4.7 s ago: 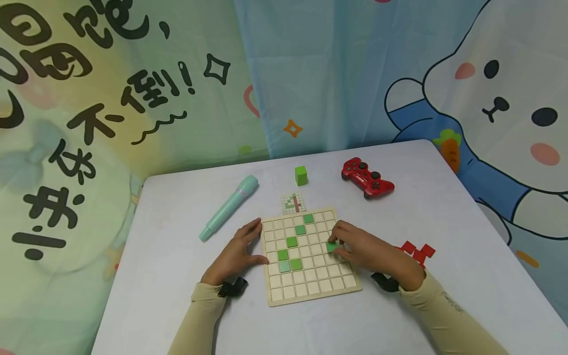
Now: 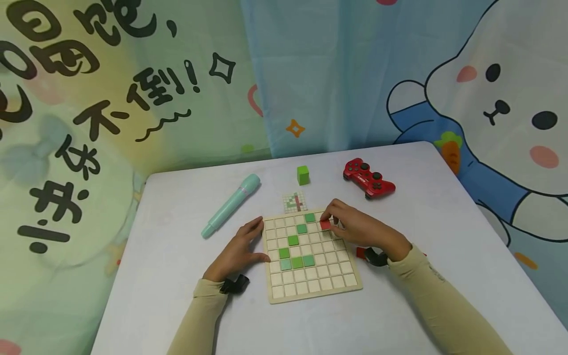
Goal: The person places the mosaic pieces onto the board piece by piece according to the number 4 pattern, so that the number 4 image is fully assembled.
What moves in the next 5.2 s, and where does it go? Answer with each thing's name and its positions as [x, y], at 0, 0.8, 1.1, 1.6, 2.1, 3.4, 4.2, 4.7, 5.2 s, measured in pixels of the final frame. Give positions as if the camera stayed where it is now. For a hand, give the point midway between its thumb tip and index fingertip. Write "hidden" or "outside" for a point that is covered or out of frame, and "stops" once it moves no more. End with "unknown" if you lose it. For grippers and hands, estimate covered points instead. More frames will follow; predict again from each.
red square mosaic tile: [326, 225] [312, 227] stops
red square mosaic tile: [373, 257] [373, 257] [373, 257] [373, 257] [374, 257] [345, 235] [315, 237] stops
right hand: [331, 224] [318, 228] [318, 230] [376, 220] [378, 248] [349, 235] [320, 237] [320, 239] [334, 228]

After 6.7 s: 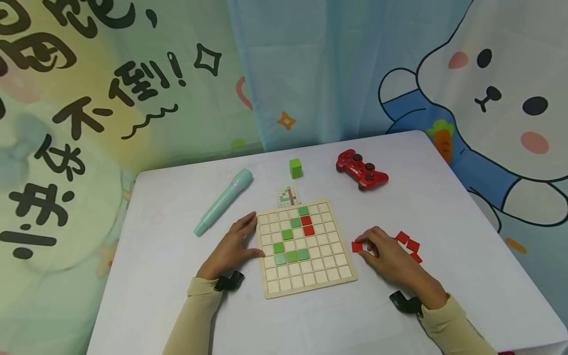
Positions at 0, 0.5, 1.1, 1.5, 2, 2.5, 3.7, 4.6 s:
red square mosaic tile: [357, 247] [340, 236] [312, 240] stops
red square mosaic tile: [416, 257] [416, 257] [416, 257] [416, 257] [416, 257] hidden [415, 258] [358, 244]
right hand: [363, 246] [344, 236] [320, 241] [318, 242] [317, 243] [377, 227] [416, 258] [364, 246]

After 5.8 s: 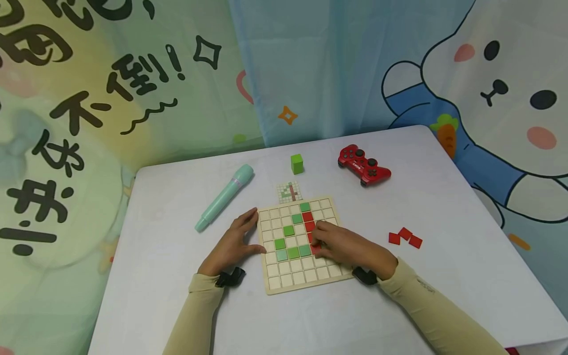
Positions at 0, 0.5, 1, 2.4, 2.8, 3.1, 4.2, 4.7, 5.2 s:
red square mosaic tile: [415, 242] [415, 242] [415, 242] [394, 235] [340, 253] [323, 260] stops
right hand: [321, 250] [345, 231] [430, 225] [397, 237] [345, 254] [330, 260] [382, 223] [418, 227] [410, 234]

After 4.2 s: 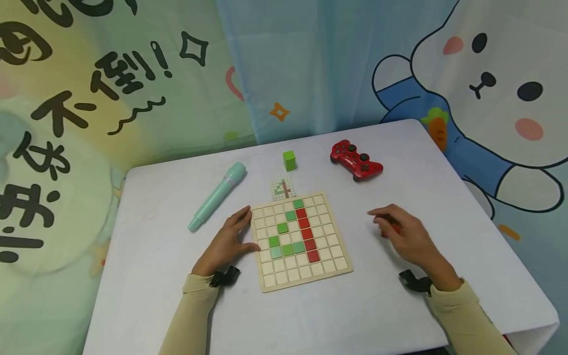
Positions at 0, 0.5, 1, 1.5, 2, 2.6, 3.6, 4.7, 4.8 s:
red square mosaic tile: [398, 228] [398, 228] [398, 227] [399, 227] [362, 235] [324, 266] [317, 268] stops
right hand: [375, 219] [410, 222] [402, 229] [402, 227] [364, 237] [330, 268] [346, 248] [392, 233] [392, 233]

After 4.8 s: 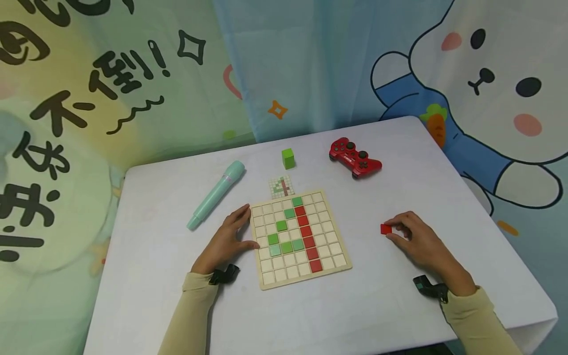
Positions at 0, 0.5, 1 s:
red square mosaic tile: [386, 229] [373, 228] [329, 236]
right hand: [391, 230] [377, 228] [332, 236]

